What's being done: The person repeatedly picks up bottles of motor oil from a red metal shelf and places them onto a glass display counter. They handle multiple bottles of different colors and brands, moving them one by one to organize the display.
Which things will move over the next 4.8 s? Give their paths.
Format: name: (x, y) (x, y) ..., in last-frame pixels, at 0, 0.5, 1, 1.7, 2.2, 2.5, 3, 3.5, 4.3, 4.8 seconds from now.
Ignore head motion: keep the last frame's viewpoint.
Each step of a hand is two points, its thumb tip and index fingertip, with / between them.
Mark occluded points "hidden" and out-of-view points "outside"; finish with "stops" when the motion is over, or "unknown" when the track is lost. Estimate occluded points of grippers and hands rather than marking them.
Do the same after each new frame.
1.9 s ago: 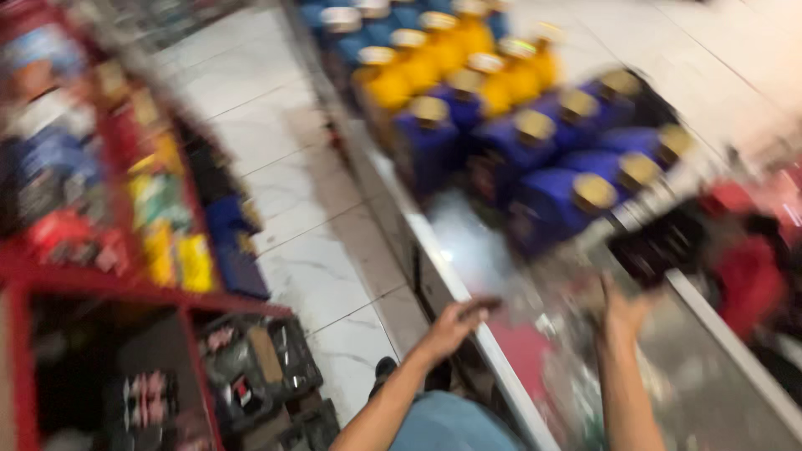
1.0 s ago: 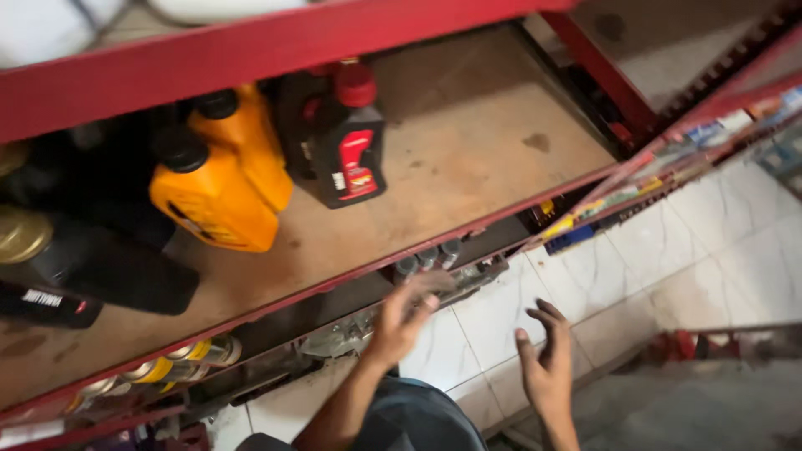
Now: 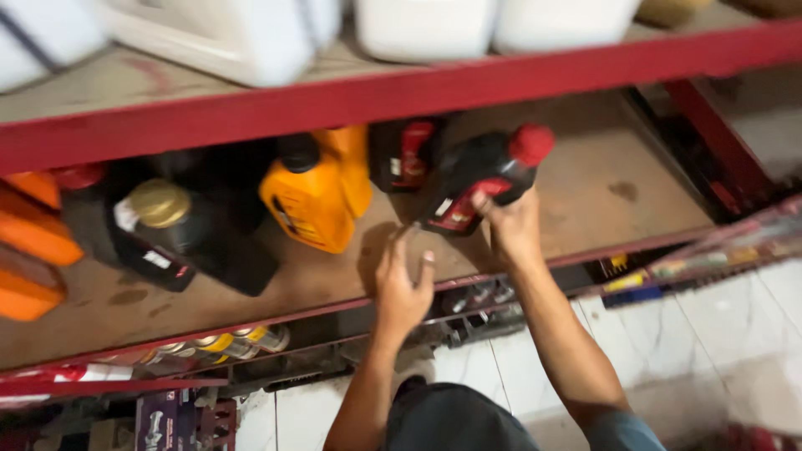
black Yamalube oil bottle with red cap: (479, 179) (571, 369) outside outside outside outside outside outside outside outside
left hand: (427, 253)/(414, 225) (561, 373)/(554, 332) outside/(552, 438) outside outside outside outside outside outside outside
right hand: (475, 194)/(494, 163) (618, 354)/(630, 335) outside outside outside outside outside outside outside outside

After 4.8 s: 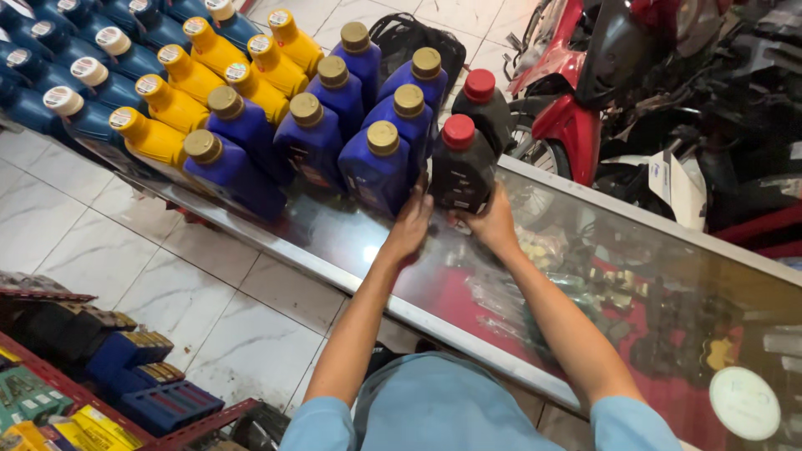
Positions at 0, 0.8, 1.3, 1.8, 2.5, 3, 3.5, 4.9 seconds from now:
black Yamalube oil bottle with red cap: hidden hidden outside outside outside outside outside (286, 302)
left hand: (428, 196)/(423, 174) (370, 354)/(372, 326) outside outside outside outside outside (213, 372)/(245, 332)
right hand: (451, 214)/(475, 179) (415, 258)/(428, 238) (242, 428)/(231, 394) outside outside outside outside (230, 395)/(232, 298)

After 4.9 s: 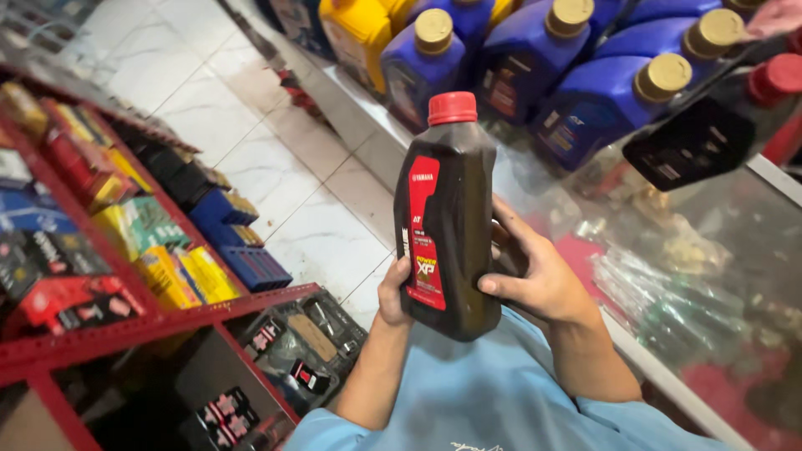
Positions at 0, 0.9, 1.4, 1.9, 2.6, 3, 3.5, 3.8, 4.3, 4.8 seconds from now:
black Yamalube oil bottle with red cap: (446, 223) (482, 237) (525, 280) (574, 267) (617, 277) (664, 242) (664, 233) (695, 202) (758, 228) (716, 171)
left hand: (404, 261)/(430, 236) (445, 273)/(451, 210) (467, 294)/(493, 231) (521, 290)/(529, 238) (593, 254)/(617, 274) (610, 273)/(612, 218) (598, 246)/(617, 197) (600, 227)/(603, 191) (598, 224)/(615, 202) (606, 225)/(619, 198)
right hand: (484, 291)/(479, 198) (548, 234)/(570, 183) (602, 338)/(618, 271) (655, 270)/(670, 234) (703, 263)/(696, 248) (650, 274)/(700, 241) (622, 266)/(665, 245) (670, 244)/(703, 213) (653, 235)/(755, 255) (658, 219)/(719, 200)

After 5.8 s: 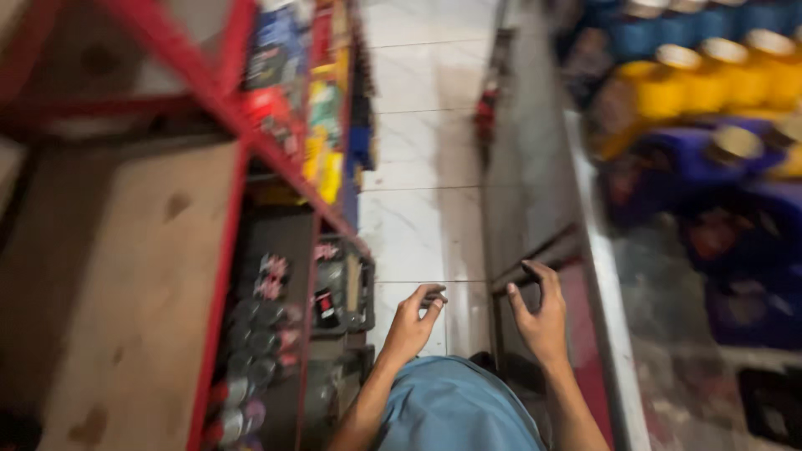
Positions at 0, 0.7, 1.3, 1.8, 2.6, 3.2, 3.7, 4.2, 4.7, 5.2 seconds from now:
black Yamalube oil bottle with red cap: hidden hidden hidden outside (40, 373) (570, 414) outside outside outside outside
left hand: (439, 301)/(442, 288) outside outside outside (139, 395)/(103, 354) (525, 364)/(521, 324) outside/(730, 439) outside/(687, 443) outside outside/(738, 438)
right hand: (510, 285)/(526, 263) (12, 330)/(33, 323) outside outside (191, 301)/(205, 267) (539, 359)/(551, 335) outside outside outside outside

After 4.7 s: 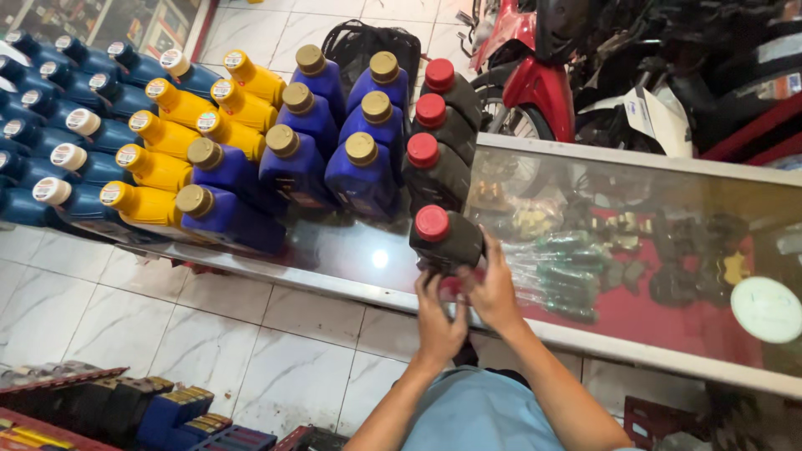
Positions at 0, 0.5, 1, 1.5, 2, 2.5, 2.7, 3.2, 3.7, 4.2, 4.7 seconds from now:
black Yamalube oil bottle with red cap: (445, 239) (438, 214) (412, 251) stops
black Yamalube oil bottle with red cap: outside outside outside outside outside outside outside outside outside (323, 344) (340, 310)
left hand: (464, 297)/(440, 270) (456, 282)/(428, 246) (392, 353)/(383, 338) outside outside outside outside outside outside (292, 373)/(293, 356) (319, 329)/(308, 315)
right hand: (460, 264)/(484, 227) (452, 255)/(465, 230) (416, 305)/(427, 291) outside outside outside unknown

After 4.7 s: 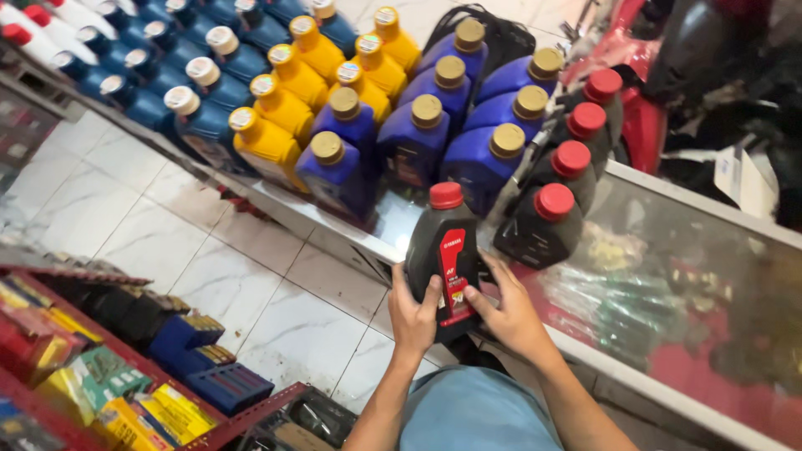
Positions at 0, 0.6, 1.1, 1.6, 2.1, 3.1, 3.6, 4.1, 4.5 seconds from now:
black Yamalube oil bottle with red cap: (442, 266) (516, 268) (524, 269) (511, 267) (511, 267) hidden hidden hidden hidden
left hand: (438, 276)/(420, 261) (500, 316)/(486, 266) (501, 297)/(491, 250) (490, 294)/(480, 259) (409, 362)/(400, 355) outside outside outside outside
right hand: (468, 292)/(478, 251) (501, 296)/(538, 247) (528, 304)/(572, 265) (478, 329)/(477, 309) (415, 367)/(404, 356) outside outside unknown

